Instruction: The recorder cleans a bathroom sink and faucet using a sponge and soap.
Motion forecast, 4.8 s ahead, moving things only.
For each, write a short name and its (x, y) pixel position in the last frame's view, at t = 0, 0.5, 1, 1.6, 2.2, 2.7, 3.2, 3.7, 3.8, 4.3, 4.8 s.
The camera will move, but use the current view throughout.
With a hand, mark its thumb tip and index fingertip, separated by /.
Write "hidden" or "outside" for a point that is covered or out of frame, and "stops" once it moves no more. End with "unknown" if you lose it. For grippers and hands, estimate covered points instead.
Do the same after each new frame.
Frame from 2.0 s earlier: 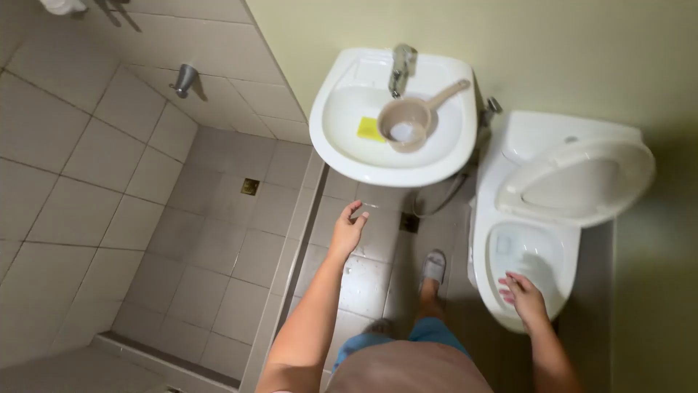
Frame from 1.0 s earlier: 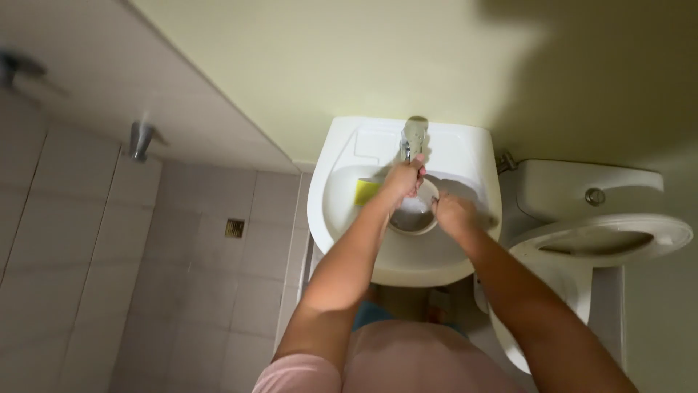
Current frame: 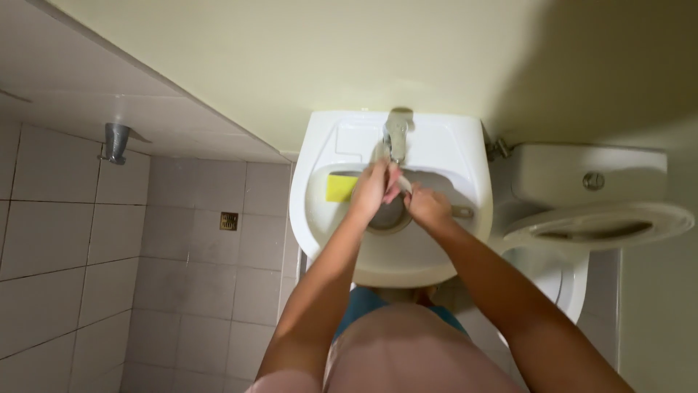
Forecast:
beige plastic water dipper: (384, 205) (387, 199) (388, 203) (386, 200) (385, 201) (382, 198) (386, 196) (393, 204) (393, 205) (397, 203) (399, 202)
left hand: (384, 158)/(392, 180) (399, 208)/(394, 204) (399, 214)/(397, 206) (400, 204)/(393, 197) (402, 212)/(402, 205) (395, 215)/(391, 208) (389, 203)/(387, 203) (405, 216)/(404, 211) (402, 213)/(403, 211) (397, 221)/(394, 214) (403, 212)/(399, 202)
right hand: (407, 197)/(416, 193) (412, 193)/(421, 194) (414, 193)/(422, 194) (413, 192)/(422, 193) (413, 193)/(421, 195) (417, 193)/(421, 194) (428, 190)/(430, 191) (425, 194)/(429, 198) (425, 194)/(431, 197) (424, 192)/(432, 193) (429, 187)/(434, 192)

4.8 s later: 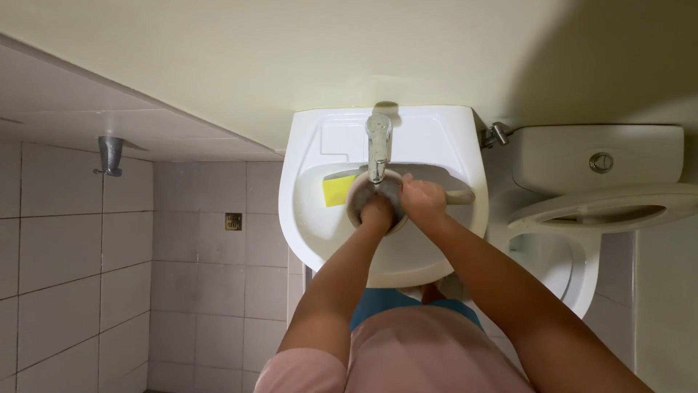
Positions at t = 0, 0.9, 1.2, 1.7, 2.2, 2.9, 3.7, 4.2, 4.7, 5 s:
beige plastic water dipper: (378, 201) (416, 202) (459, 190) (471, 143) (418, 125) (403, 121) stops
yellow and green sponge: (338, 190) (354, 193) (363, 203) (358, 198) (351, 197) (358, 200) (404, 197) (373, 217) stops
left hand: (387, 208)/(383, 199) (357, 208)/(340, 188) (356, 197)/(350, 203) (351, 200)/(350, 204) (338, 194)/(337, 196) (356, 206)/(359, 205) (330, 196)/(332, 196) (374, 241)/(375, 238) (419, 240)/(425, 234) (465, 258)/(473, 248)
right hand: (405, 185)/(410, 190) (446, 193)/(458, 193) (493, 191)/(505, 196) (504, 152)/(513, 160) (446, 136)/(458, 142) (357, 223)/(363, 201) (406, 217)/(418, 197) (384, 247)/(380, 231) (490, 259)/(490, 257) (482, 255)/(483, 247)

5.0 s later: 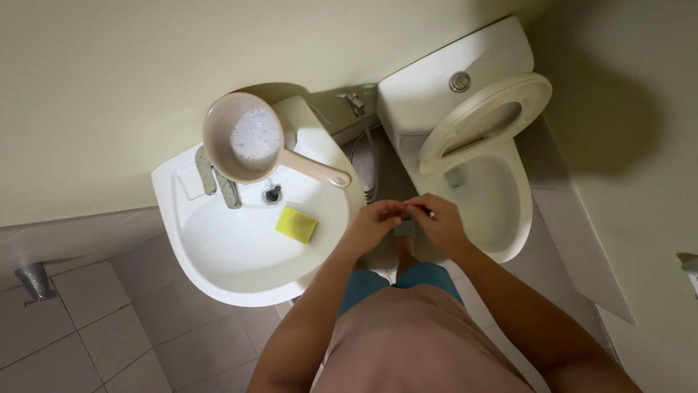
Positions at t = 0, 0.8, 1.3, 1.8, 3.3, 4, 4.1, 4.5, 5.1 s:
beige plastic water dipper: (244, 138) (244, 138) (244, 138) (244, 138) (244, 138) (304, 126) (314, 138) (318, 210) (298, 211)
yellow and green sponge: (296, 225) (296, 225) (296, 225) (319, 215) (296, 222) (211, 173) (206, 179) (200, 202) (200, 202)
left hand: (398, 221)/(403, 208) (372, 210)/(373, 198) (299, 233)/(294, 227) (305, 197)/(308, 186) (312, 212)/(312, 212) (237, 166)/(216, 158) (236, 173)/(212, 165) (269, 220)/(266, 215) (321, 209)/(313, 193)
right hand: (409, 212)/(407, 204) (526, 189)/(524, 183) (464, 198)/(467, 198) (332, 218)/(325, 208) (321, 229)/(317, 209) (350, 155)/(370, 141) (360, 170)/(382, 158) (365, 220)/(380, 205) (329, 225)/(341, 210)

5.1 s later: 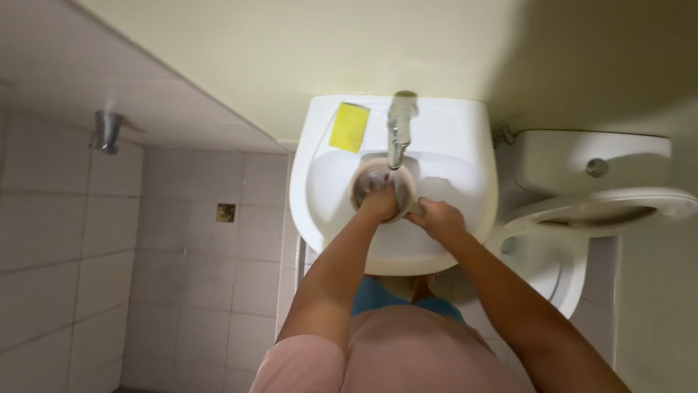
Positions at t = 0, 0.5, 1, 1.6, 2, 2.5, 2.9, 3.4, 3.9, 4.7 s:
left hand: (393, 202)/(392, 185) (379, 211)/(377, 206) (378, 206)/(379, 195) (389, 198)/(386, 201) (379, 203)/(374, 188) (389, 202)/(390, 201) (391, 198)/(388, 190) (384, 193)/(386, 188) (385, 198)/(385, 196) (385, 209)/(384, 205)
right hand: (406, 217)/(421, 211) (407, 217)/(421, 215) (422, 212)/(423, 212) (424, 210)/(422, 212) (425, 210)/(423, 211) (425, 210)/(423, 211) (426, 211)/(424, 211) (431, 206)/(426, 207) (425, 222)/(424, 197) (398, 131)/(393, 145)

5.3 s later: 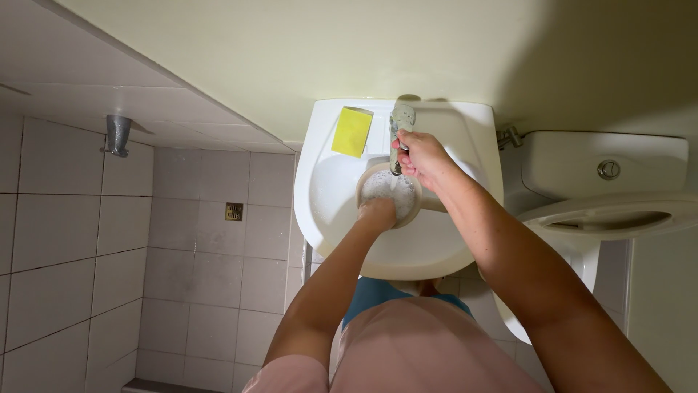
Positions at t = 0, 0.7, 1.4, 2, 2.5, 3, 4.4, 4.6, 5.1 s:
left hand: (387, 216)/(386, 212) (396, 209)/(394, 202) (389, 211)/(388, 202) (400, 204)/(394, 201) (396, 206)/(395, 201) (385, 199)/(386, 191) (393, 215)/(393, 210) (391, 221)/(392, 215) (385, 216)/(386, 212)
right hand: (401, 131)/(397, 147) (410, 202)/(421, 207) (409, 201)/(419, 211) (410, 201)/(417, 210) (411, 199)/(417, 209) (410, 200)/(418, 206) (407, 193)/(414, 201) stops

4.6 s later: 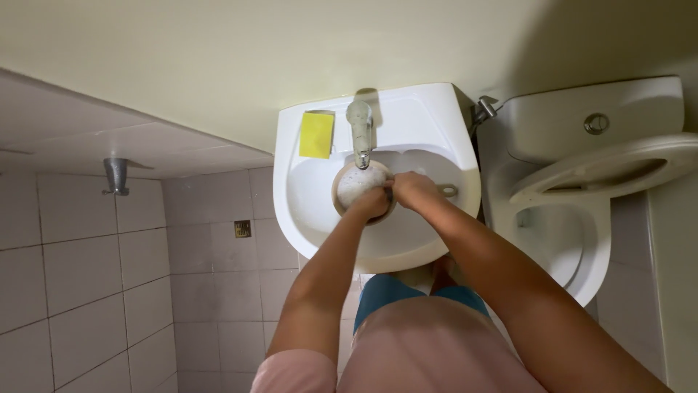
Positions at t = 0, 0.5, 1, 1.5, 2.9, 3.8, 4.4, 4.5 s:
beige plastic water dipper: (364, 191) (366, 190) (369, 193) (365, 191) (381, 189) (369, 208) (406, 196) (420, 187)
yellow and green sponge: (316, 134) (316, 134) (316, 134) (319, 134) (400, 152) (406, 103) stops
white toilet seat with lid: (605, 169) (605, 169) (605, 169) (605, 169) (605, 169) (597, 198) (561, 256) (545, 257)
left hand: (383, 210)/(384, 205) (377, 207)/(378, 202) (369, 206)/(371, 202) (337, 161)/(316, 133) (367, 206)/(369, 202) (354, 223)/(348, 210) (384, 209)/(381, 187) (394, 200)/(391, 178)
right hand: (389, 181)/(398, 187) (389, 181)/(397, 188) (390, 184)/(401, 190) (384, 184)/(387, 177) (400, 152)/(409, 137) (614, 199)/(622, 194) (555, 308)/(566, 299) (543, 320)/(546, 312)

